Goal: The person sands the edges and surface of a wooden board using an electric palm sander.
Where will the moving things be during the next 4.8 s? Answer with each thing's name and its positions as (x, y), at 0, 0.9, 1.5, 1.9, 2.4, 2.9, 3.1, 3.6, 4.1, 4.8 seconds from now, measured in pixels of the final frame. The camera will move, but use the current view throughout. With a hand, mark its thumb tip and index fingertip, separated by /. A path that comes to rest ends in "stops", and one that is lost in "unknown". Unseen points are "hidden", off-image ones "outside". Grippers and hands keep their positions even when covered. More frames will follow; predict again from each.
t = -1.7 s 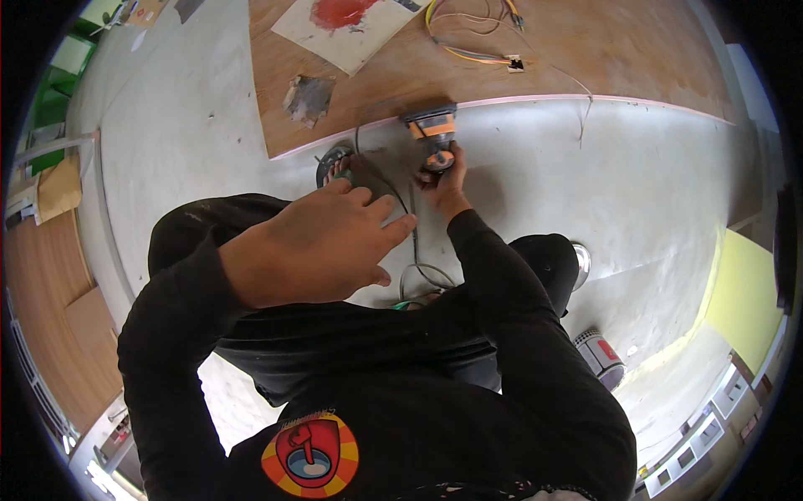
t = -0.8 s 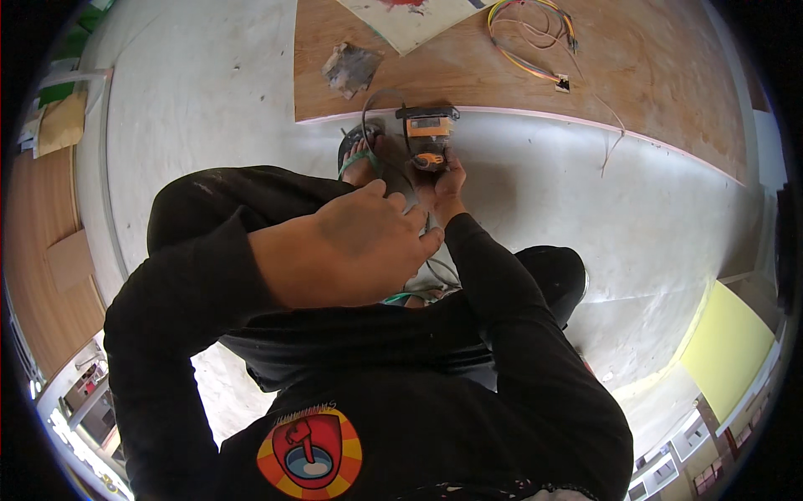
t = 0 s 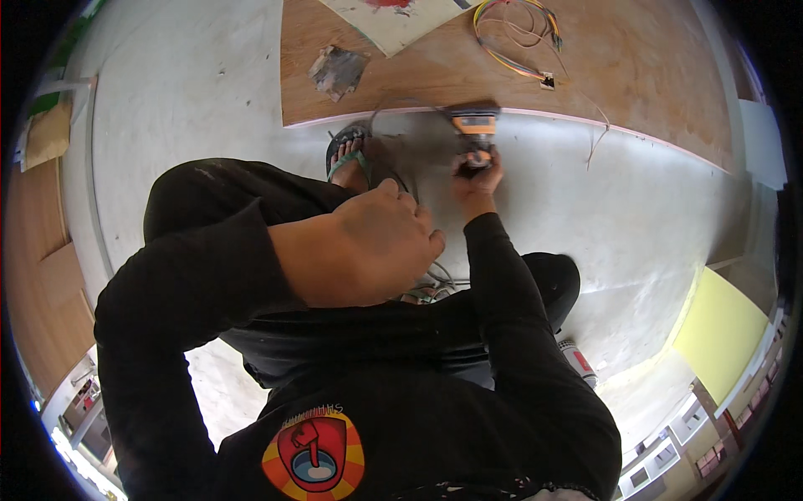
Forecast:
orange and grey electric palm sander: (474, 133) (503, 133) (467, 130) (438, 130) (474, 129) (452, 128) (479, 129) (469, 131) (449, 129) (475, 129)
left hand: (401, 273)/(428, 235) (388, 281)/(423, 234) (391, 277)/(426, 234) (389, 287)/(422, 243) (389, 281)/(424, 239) (382, 275)/(416, 232) (386, 281)/(418, 237) (401, 283)/(430, 240) (404, 281)/(423, 241) (404, 273)/(425, 239)
right hand: (490, 147)/(471, 143) (525, 145)/(508, 137) (480, 139)/(467, 134) (449, 140)/(444, 142) (469, 139)/(479, 142) (446, 140)/(461, 139) (469, 140)/(486, 141) (462, 139)/(478, 140) (451, 139)/(468, 139) (470, 138)/(486, 140)

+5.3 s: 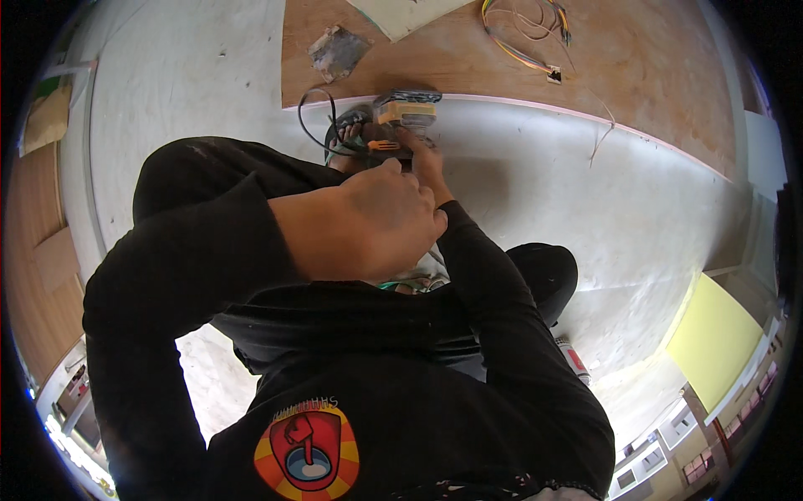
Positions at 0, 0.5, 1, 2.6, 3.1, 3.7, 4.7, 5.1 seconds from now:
orange and grey electric palm sander: (405, 118) (520, 124) (444, 117) (469, 122) (459, 119) (489, 124) (529, 129) (533, 126)
left hand: (404, 259)/(431, 218) (403, 267)/(430, 227) (399, 261)/(434, 220) (392, 263)/(430, 222) (392, 256)/(430, 219) (389, 260)/(428, 221) (375, 255)/(415, 210) (375, 254)/(412, 211)
right hand: (404, 128)/(410, 125) (518, 132)/(524, 132) (448, 127)/(456, 131) (492, 127)/(477, 125) (487, 127)/(469, 122) (512, 131)/(496, 125) (546, 142)/(548, 146) (543, 140)/(546, 144)

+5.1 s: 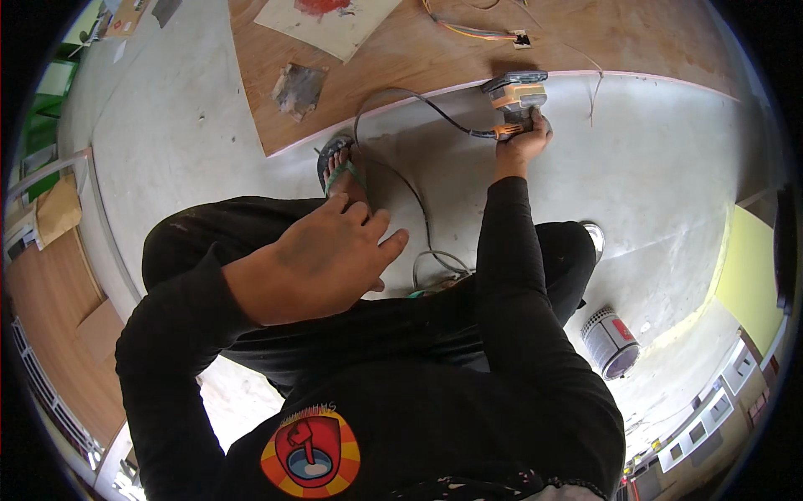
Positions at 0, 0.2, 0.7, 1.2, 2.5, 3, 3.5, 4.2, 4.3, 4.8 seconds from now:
orange and grey electric palm sander: (518, 100) (506, 105) (504, 104) (484, 105) (472, 108) (446, 112) (425, 115) (443, 112) (433, 109) (476, 100)
left hand: (372, 285)/(398, 235) (383, 291)/(409, 239) (384, 291)/(412, 242) (383, 292)/(412, 242) (388, 299)/(414, 249) (387, 297)/(413, 250) (388, 299)/(412, 249) (371, 278)/(405, 230) (371, 280)/(403, 231) (390, 261)/(412, 217)
right hand: (532, 112)/(537, 115) (526, 120)/(529, 121) (521, 121)/(524, 120) (503, 123)/(508, 122) (493, 131)/(489, 127) (473, 131)/(469, 127) (466, 135)/(459, 128) (472, 130)/(470, 125) (467, 128)/(466, 126) (502, 116)/(508, 117)

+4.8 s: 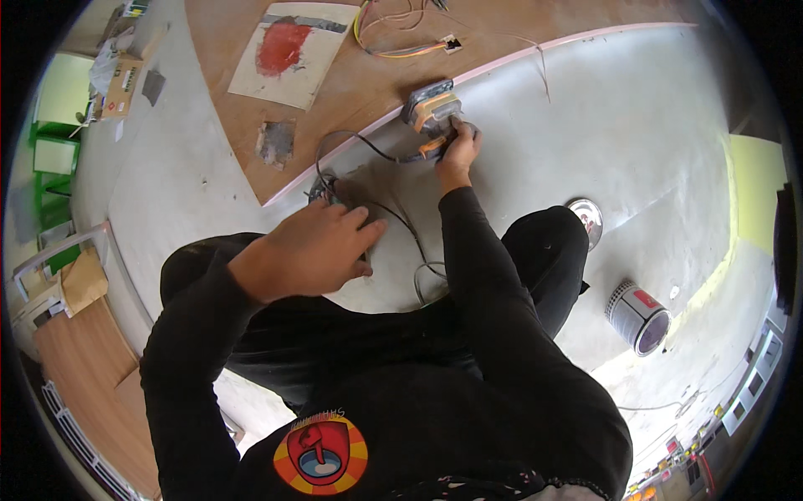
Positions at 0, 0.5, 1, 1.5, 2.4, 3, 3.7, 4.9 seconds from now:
orange and grey electric palm sander: (433, 113) (485, 112) (488, 65) (529, 54) (616, 135) (609, 163) (573, 98) hidden
bundle of colored wires with a loose strand: (400, 29) (400, 29) (400, 29) (400, 29) (400, 29) (400, 29) outside hidden
left hand: (363, 270)/(376, 228) (372, 146)/(364, 109) (494, 137)/(465, 122) (530, 116)/(491, 103) (592, 175)/(582, 159) (515, 75)/(519, 55) outside (614, 69)/(597, 78)
right hand: (460, 120)/(468, 120) (505, 138)/(489, 111) (513, 106)/(518, 83) (554, 106)/(545, 91) (627, 175)/(617, 158) (621, 192)/(613, 167) (588, 119)/(596, 136) (748, 223)/(755, 227)

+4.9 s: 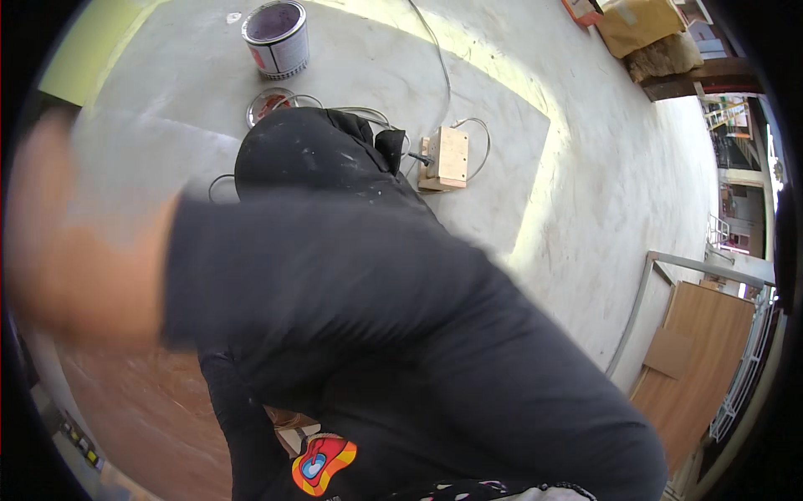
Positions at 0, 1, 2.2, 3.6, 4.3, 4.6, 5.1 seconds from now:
orange and grey electric palm sander: hidden (157, 290) (151, 291) (181, 279) (207, 298) (228, 324) (287, 352)
left hand: (138, 298)/(154, 292) (172, 277)/(183, 287) (160, 289)/(172, 297) (212, 260)/(213, 264) (180, 363)/(181, 372) (197, 361)/(187, 382) unknown
right hand: (76, 280)/(64, 257) (436, 150)/(433, 139) (475, 198)/(482, 194) (181, 279)/(177, 233) (207, 290)/(183, 283) (232, 318)/(218, 300) (288, 343)/(277, 327)

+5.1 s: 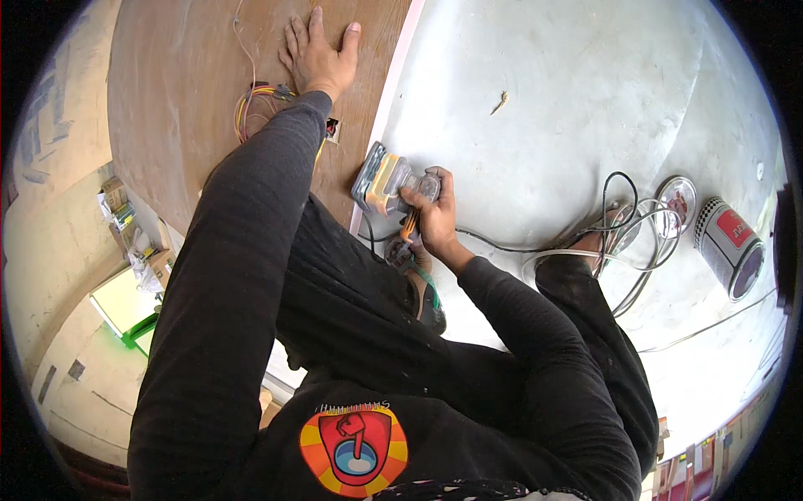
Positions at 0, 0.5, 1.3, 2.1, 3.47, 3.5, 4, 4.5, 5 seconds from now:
orange and grey electric palm sander: (391, 183) (393, 171) (413, 96) (402, 131) (416, 99) (415, 99) (424, 82) (445, 33) (422, 81)
right hand: (406, 190)/(426, 168) (416, 163)/(425, 160) (446, 88)/(447, 100) (433, 119)/(438, 131) (432, 95)/(456, 84) (432, 97)/(455, 86) (441, 89)/(465, 77) (463, 38)/(483, 29) (439, 84)/(462, 70)

